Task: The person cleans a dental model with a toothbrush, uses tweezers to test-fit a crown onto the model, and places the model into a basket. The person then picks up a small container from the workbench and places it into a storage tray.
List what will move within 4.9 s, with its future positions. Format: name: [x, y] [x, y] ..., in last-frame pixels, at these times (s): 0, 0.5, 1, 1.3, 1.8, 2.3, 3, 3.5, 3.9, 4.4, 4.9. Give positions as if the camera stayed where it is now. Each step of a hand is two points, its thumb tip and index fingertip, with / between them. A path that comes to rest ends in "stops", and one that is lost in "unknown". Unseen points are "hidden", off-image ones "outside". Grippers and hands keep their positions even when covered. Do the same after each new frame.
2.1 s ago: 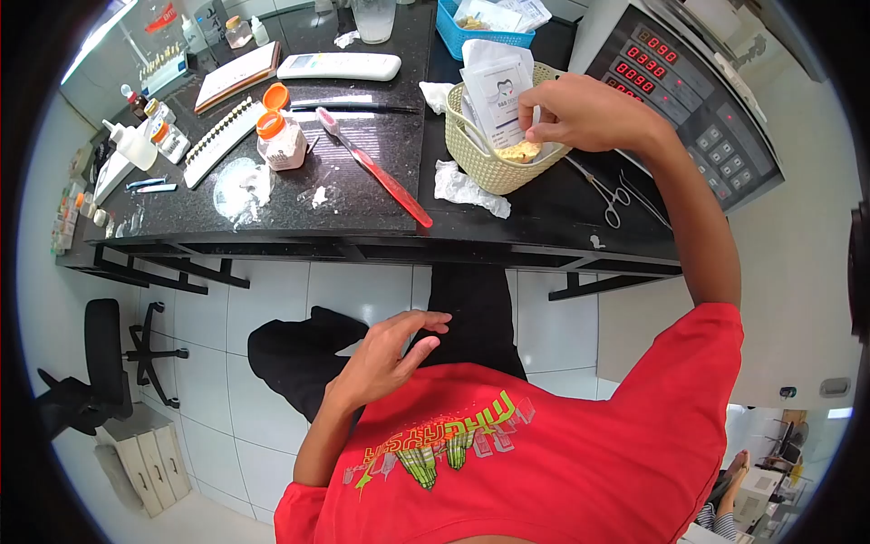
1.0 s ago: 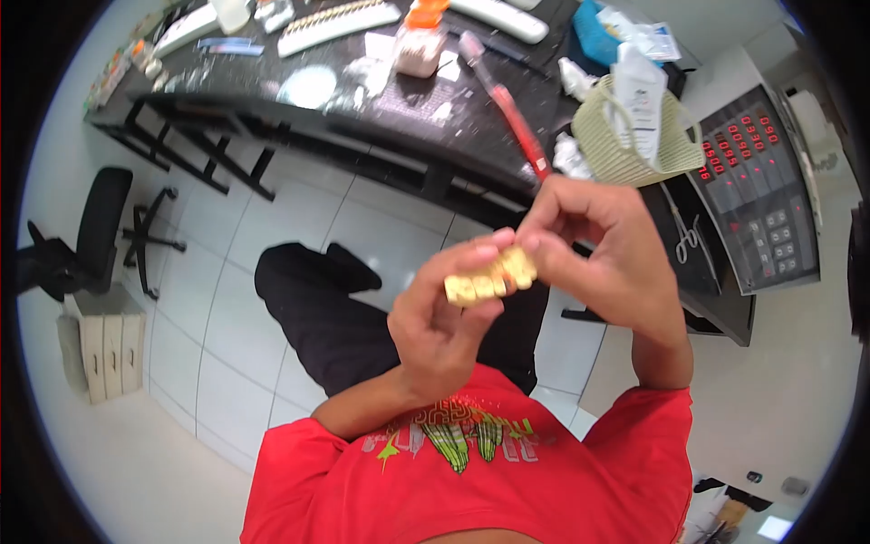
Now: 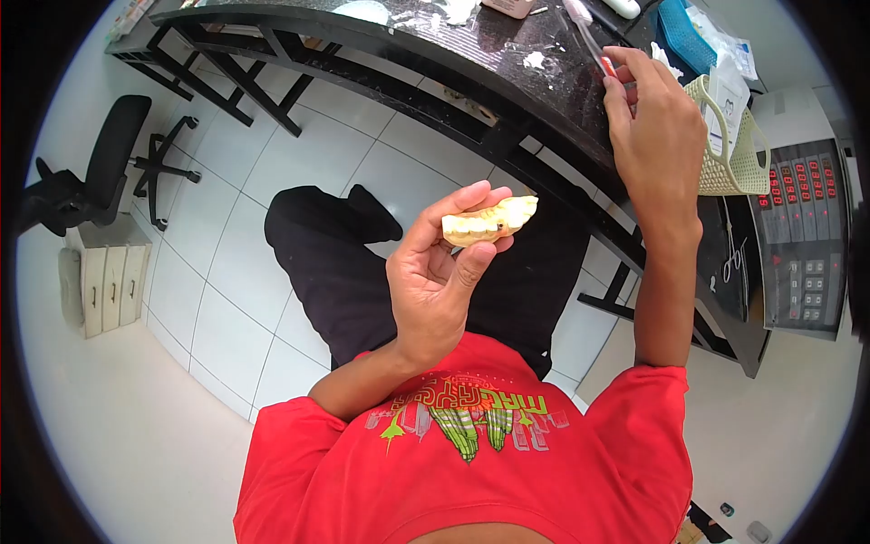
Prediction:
yellow dental model: [488, 222] [395, 175] [352, 159] [357, 165] [339, 171] [355, 184] [360, 180] [350, 168] [399, 163] [394, 143] [365, 174]
red toothbrush: [604, 64] [502, 220] [455, 248] [428, 224] [416, 237] [462, 247] [432, 219] [425, 217] [444, 202] [641, 221] [604, 52]
left hand: [491, 247]/[478, 182] [403, 193]/[380, 158] [359, 168]/[342, 148] [365, 171]/[341, 150] [347, 175]/[322, 158] [357, 200]/[330, 171] [363, 198]/[335, 169] [349, 184]/[319, 153] [389, 186]/[366, 158] [397, 151]/[381, 136] [356, 178]/[341, 160]
right hand: [614, 78]/[616, 59] [507, 250]/[496, 207] [477, 274]/[454, 232] [447, 258]/[426, 216] [438, 267]/[418, 223] [473, 274]/[461, 235] [448, 256]/[429, 206] [449, 249]/[429, 202] [459, 250]/[450, 198] [662, 255]/[686, 211] [620, 72]/[616, 49]

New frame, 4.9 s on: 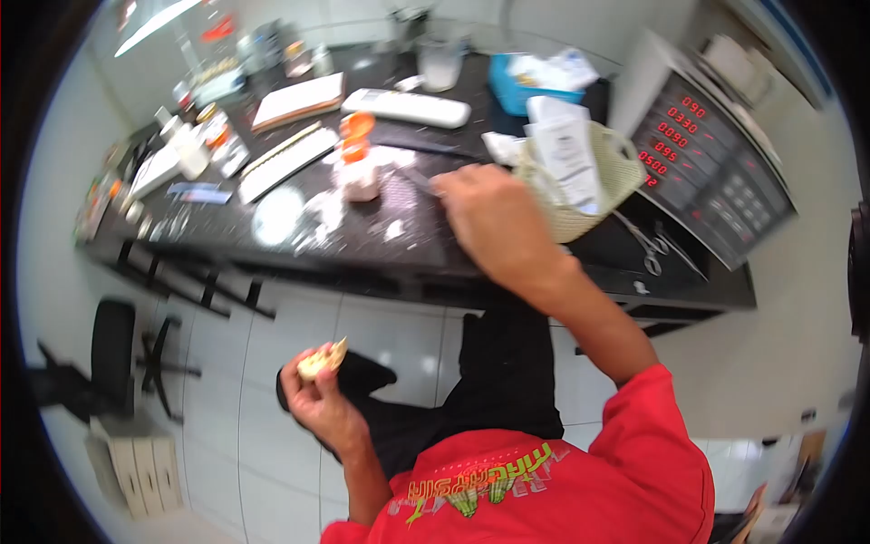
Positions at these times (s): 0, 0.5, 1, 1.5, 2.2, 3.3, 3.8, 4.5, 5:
yellow dental model: [322, 360] [411, 348] [568, 351] [649, 262] [658, 251] [716, 233] [707, 260] stops
red toothbrush: [438, 188] [456, 203] stops
curved metal tweezers: [682, 253] [682, 253] [682, 253] [676, 249] [696, 269] [806, 188] [777, 162] [768, 157] [767, 158]
left hand: [316, 366]/[304, 355] [410, 353]/[398, 335] [572, 357]/[559, 342] [651, 273]/[653, 253] [658, 266]/[659, 241] [717, 246]/[718, 223] [707, 270]/[708, 250] stops
right hand: [453, 199]/[443, 181] [483, 388]/[489, 376] [598, 354]/[598, 345] [704, 270]/[708, 258] [724, 277]/[727, 251] [816, 203]/[814, 192] [795, 170]/[790, 165] [788, 166]/[783, 161] [788, 161]/[781, 159]

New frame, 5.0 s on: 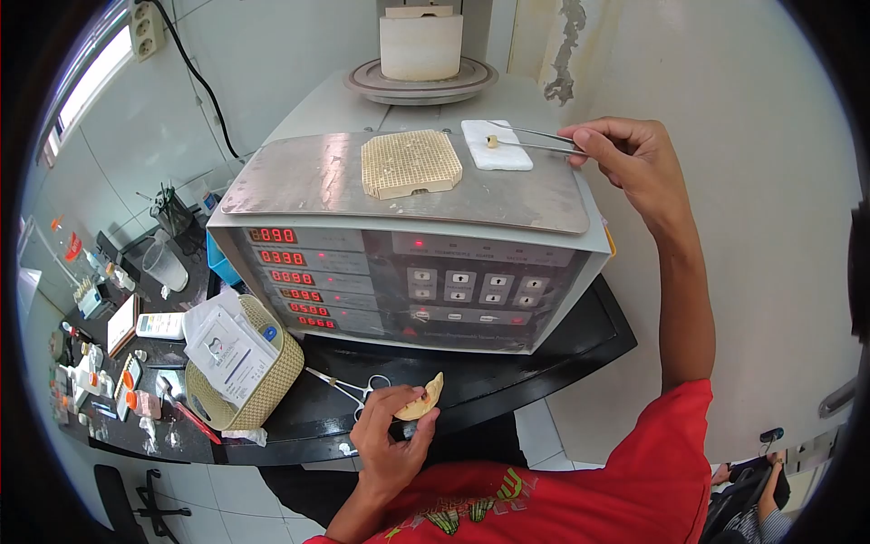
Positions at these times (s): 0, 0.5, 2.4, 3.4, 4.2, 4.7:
curved metal tweezers: [555, 141] [558, 137] [570, 139] [570, 137] [556, 127] [562, 120]
right hand: [575, 134]/[565, 135] [578, 127]/[566, 129] [592, 141]/[589, 126] [597, 150]/[589, 133] [579, 134]/[574, 125] [580, 128]/[576, 115]

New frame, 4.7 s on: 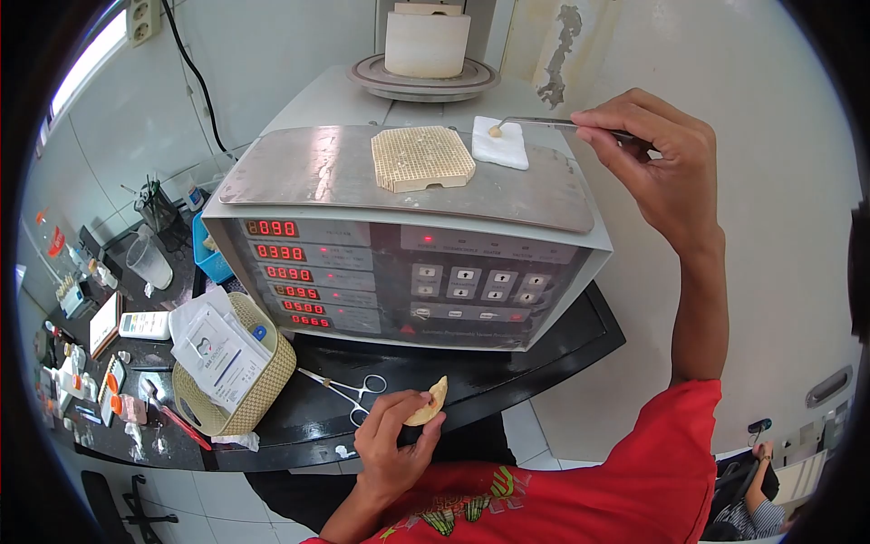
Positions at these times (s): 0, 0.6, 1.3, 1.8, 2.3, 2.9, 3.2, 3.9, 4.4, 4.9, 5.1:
curved metal tweezers: [571, 124] [590, 117] [589, 129] [571, 123] [567, 118] [581, 126] [585, 130] [597, 131] [582, 124] [587, 121] [578, 117]
small dental crown: [495, 132] [506, 135] [507, 135] [496, 131] [493, 132] [501, 140] [503, 141] [511, 141] [501, 139] stops
right hand: [589, 133]/[586, 120] [611, 118]/[602, 109] [608, 132]/[604, 129] [590, 124]/[589, 122] [585, 116]/[586, 115] [597, 125]/[600, 124] [602, 130]/[598, 124] [615, 130]/[613, 127] [601, 123]/[600, 123] [606, 126]/[601, 116] [600, 123]/[594, 116]

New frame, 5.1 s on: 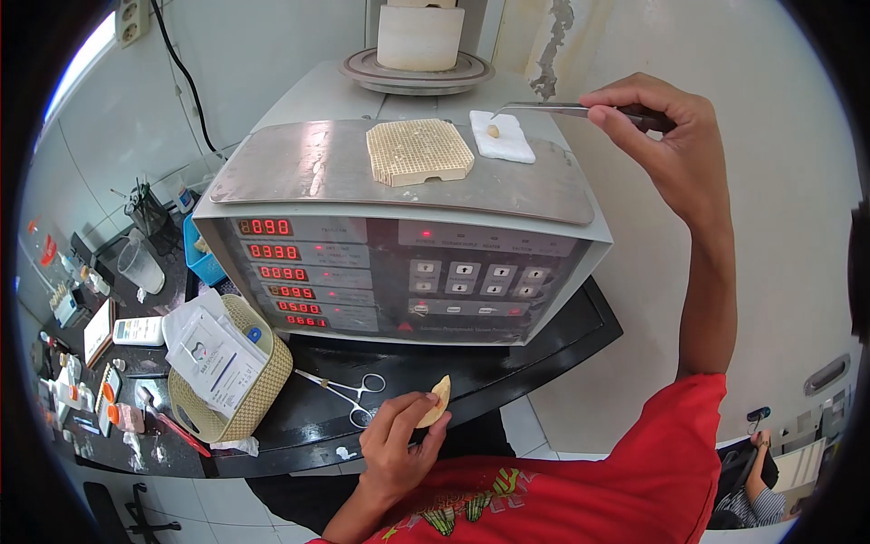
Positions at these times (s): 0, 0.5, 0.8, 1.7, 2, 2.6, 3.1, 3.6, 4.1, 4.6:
curved metal tweezers: [576, 109] [578, 120] [576, 115] [588, 120] [592, 124] [588, 131] [583, 122] [581, 111] [577, 124] [568, 126]
right hand: [599, 115]/[593, 108] [599, 125]/[594, 116] [599, 124]/[592, 115] [607, 126]/[603, 121] [612, 129]/[607, 123] [603, 137]/[599, 125] [598, 129]/[594, 117] [597, 118]/[592, 109] [593, 128]/[590, 111] [583, 130]/[581, 114]

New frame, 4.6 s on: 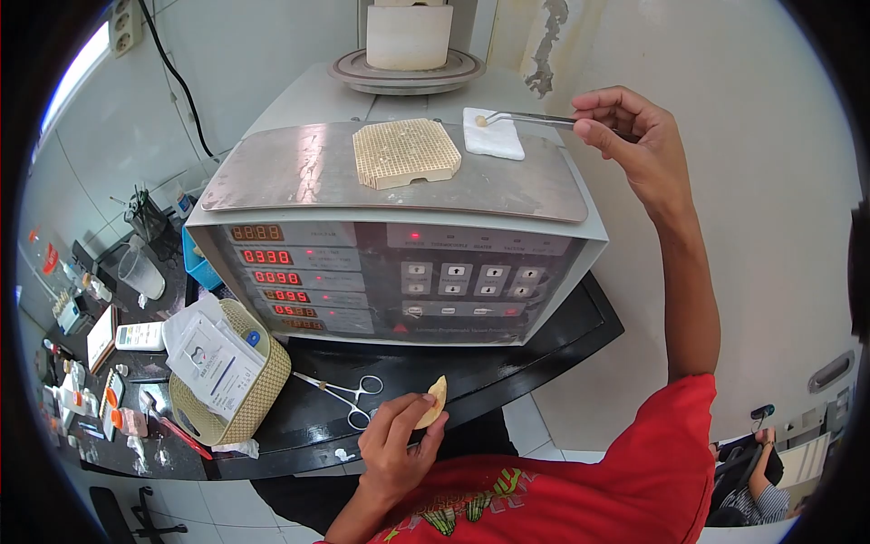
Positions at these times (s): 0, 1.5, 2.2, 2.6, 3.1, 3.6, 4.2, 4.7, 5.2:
curved metal tweezers: [560, 121] [577, 145] [590, 323] [485, 368] [437, 364] [440, 366] [432, 364] [446, 365] [437, 367]
small dental crown: [481, 121] [498, 133] hidden hidden [498, 132] stops
right hand: [575, 125]/[574, 108] [599, 149]/[601, 147] [608, 335]/[581, 327] [497, 377]/[496, 368] [463, 379]/[461, 364] [461, 384]/[456, 366] [454, 388]/[452, 368] [490, 400]/[488, 392] [479, 400]/[477, 385]

